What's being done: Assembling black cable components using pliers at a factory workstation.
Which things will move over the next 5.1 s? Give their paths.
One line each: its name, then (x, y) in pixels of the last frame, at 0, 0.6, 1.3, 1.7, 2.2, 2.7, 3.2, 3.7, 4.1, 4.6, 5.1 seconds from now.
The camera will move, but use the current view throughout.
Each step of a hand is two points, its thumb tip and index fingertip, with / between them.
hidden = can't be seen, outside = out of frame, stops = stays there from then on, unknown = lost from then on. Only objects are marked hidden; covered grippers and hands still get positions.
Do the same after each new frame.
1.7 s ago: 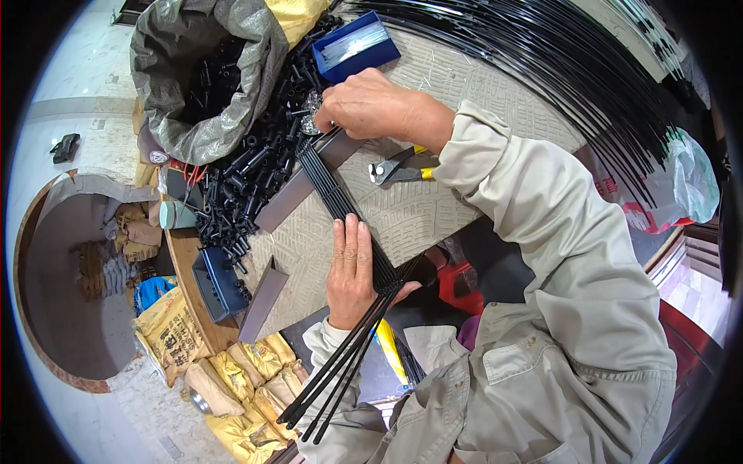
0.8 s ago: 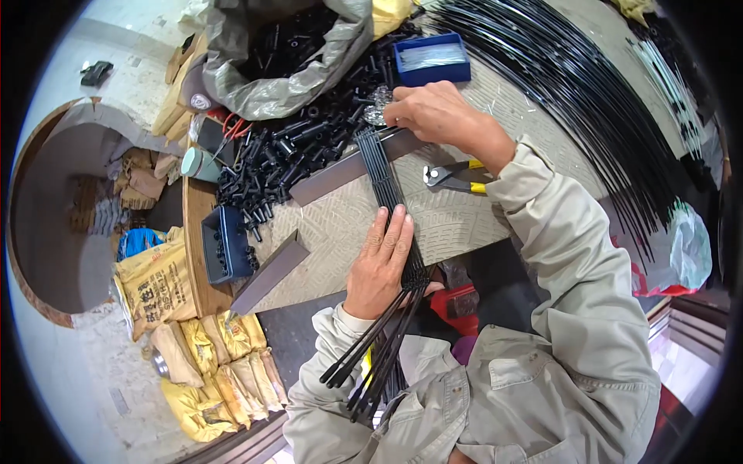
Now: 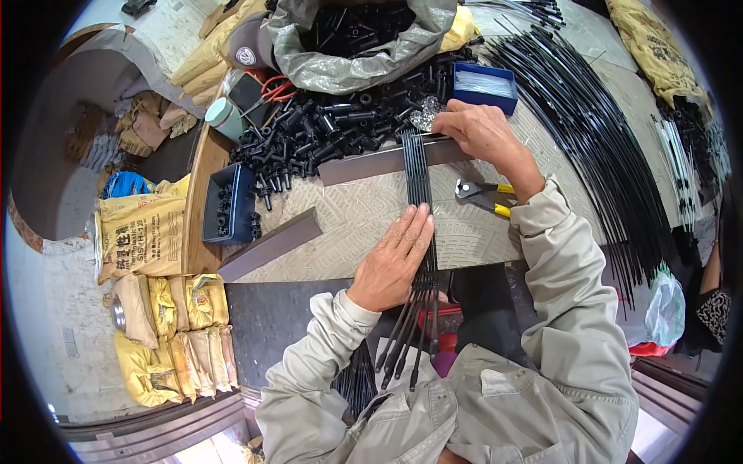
thin silver wire: hidden hidden hidden hidden hidden hidden (413, 144) (411, 146) (408, 146) (401, 148) (396, 148)
left hand: (442, 298)/(430, 219) (442, 300)/(431, 221) (439, 289)/(432, 224) (443, 299)/(437, 225) (447, 290)/(433, 219) (447, 297)/(438, 233) (450, 298)/(437, 234) unknown
right hand: (450, 129)/(443, 128) (451, 134)/(444, 133) (442, 133)/(439, 133) (435, 131)/(430, 128) (457, 110)/(455, 109) (488, 79)/(484, 81) (452, 134)/(444, 132) (451, 134)/(441, 134) (452, 134)/(440, 136) (434, 137)/(430, 137) (432, 135)/(429, 133)

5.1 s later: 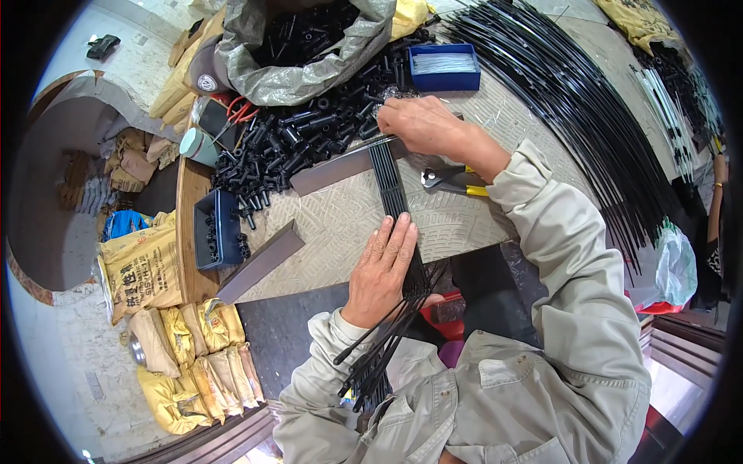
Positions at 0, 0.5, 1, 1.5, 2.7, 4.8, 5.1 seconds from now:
bundle of black umbrella ribs: (414, 271) (415, 256) (418, 251) (415, 243) (404, 318) (412, 259) (424, 278)
thin silver wire: (362, 146) (360, 126) (367, 123) hidden hidden hidden hidden
thin silver wire: hidden hidden (407, 83) hidden (431, 305) hidden (432, 241)
left hand: (440, 297)/(413, 227) (435, 267)/(414, 208) (408, 248)/(417, 205) (418, 258)/(418, 205) (433, 302)/(439, 264) (415, 312)/(412, 299) (442, 337)/(442, 320)
right hand: (397, 125)/(394, 125) (450, 60)/(450, 62) (425, 88)/(430, 86) (510, 120)/(489, 107) (498, 283)/(447, 318) (460, 315)/(452, 312) (445, 337)/(435, 330)

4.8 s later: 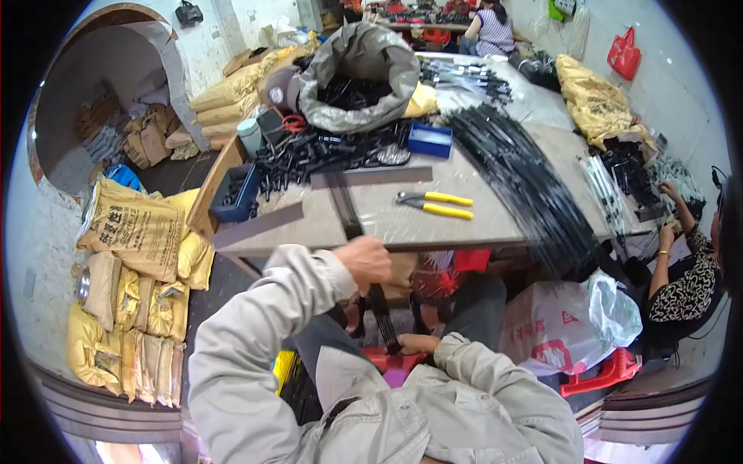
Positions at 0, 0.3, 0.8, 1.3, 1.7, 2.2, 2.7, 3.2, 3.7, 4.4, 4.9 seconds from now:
bundle of black umbrella ribs: (369, 273) (376, 273) (376, 303) (376, 302) (372, 335) (359, 331) (359, 339) (373, 342) (378, 338) stops
thin silver wire: hidden hidden (367, 294) (364, 296) (363, 277) (363, 259) (359, 259) (372, 259) (383, 269) (398, 277) (390, 278)
thin silver wire: hidden (388, 244) (354, 297) hidden hidden hidden (360, 265) (372, 264) (385, 274) (400, 280) (393, 282)
black plastic tube fitting: hidden hidden hidden hidden hidden hidden (284, 176) (371, 223) (370, 244) (367, 261) (367, 265)
black plastic cap fitting: hidden hidden hidden hidden hidden hidden hidden (397, 229) (396, 229) (384, 237) (378, 239)
left hand: (364, 289)/(364, 273) (381, 320)/(384, 304) (362, 296)/(379, 297) (354, 330)/(396, 303) (370, 267)/(380, 275) (362, 262)/(375, 268) (363, 264)/(374, 274) (356, 264)/(371, 270) (368, 280)/(370, 282) (375, 288)/(369, 273) (375, 287)/(369, 273)
right hand: (399, 349)/(392, 348) (384, 335)/(375, 328) (381, 346)/(378, 343) (390, 255)/(366, 250) (332, 147)/(330, 138) (286, 151)/(289, 144) (286, 183)/(280, 177) (376, 226)/(373, 210) (374, 236)/(366, 235) (362, 250)/(366, 251) (357, 250)/(370, 251)

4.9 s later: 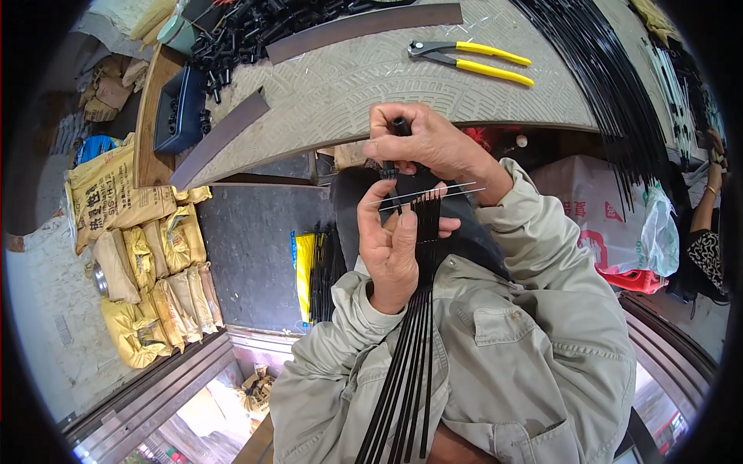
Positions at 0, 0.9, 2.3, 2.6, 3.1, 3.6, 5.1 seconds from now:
bundle of black umbrella ribs: (423, 290) (418, 283) (413, 283) (415, 284) (418, 285) (418, 282) (406, 293)
thin silver wire: (427, 191) (416, 172) (397, 176) (396, 177) (391, 186) (384, 192) (426, 183)
thin silver wire: (432, 198) (423, 180) (398, 185) (395, 187) (388, 193) (381, 199) (426, 190)
black plastic tube fitting: (388, 174) (387, 179) (367, 175) (366, 179) (359, 187) (347, 192) (401, 180)
black plastic cap fitting: (401, 128) (393, 135) (444, 187) (436, 195) (419, 215) (418, 214) (378, 131)
left hand: (406, 213)/(392, 181) (400, 195)/(391, 185) (380, 201)/(364, 182) (375, 206)/(361, 188) (357, 211)/(356, 187) (345, 208)/(347, 190) (396, 209)/(395, 181)
right hand: (367, 152)/(389, 148) (368, 165)/(380, 157) (409, 206)/(408, 166) (390, 215)/(388, 198) (377, 218)/(382, 196) (381, 220)/(379, 207) (378, 156)/(353, 123)

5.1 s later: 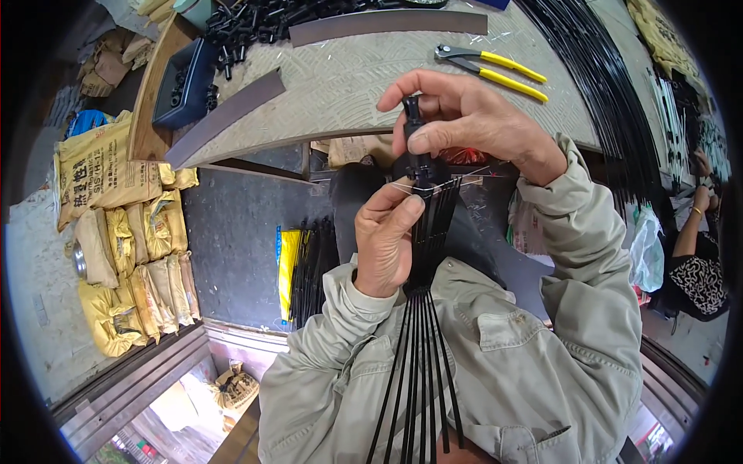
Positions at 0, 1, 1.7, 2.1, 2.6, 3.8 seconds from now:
bundle of black umbrella ribs: (419, 290) (422, 293) (424, 287) (429, 285) (431, 283) (431, 306)
thin silver wire: (447, 181) (423, 180) (387, 179) (385, 179) (384, 178) (399, 199)
thin silver wire: (447, 188) (426, 187) (390, 186) (388, 186) (387, 187) (403, 205)
black plastic tube fitting: (423, 176) (409, 180) (357, 184) (352, 185) (351, 187) (369, 213)
black plastic cap fitting: (413, 123) (407, 135) (337, 146) (333, 149) (330, 148) (349, 170)
left hand: (416, 204)/(415, 177) (411, 200)/(401, 166) (353, 202)/(359, 173) (352, 207)/(365, 174) (345, 205)/(364, 177) (358, 228)/(388, 187)
right hand: (414, 146)/(386, 111) (405, 159)/(384, 115) (391, 201)/(390, 197) (387, 201)/(382, 202) (388, 197)/(382, 197) (395, 239)/(376, 228)

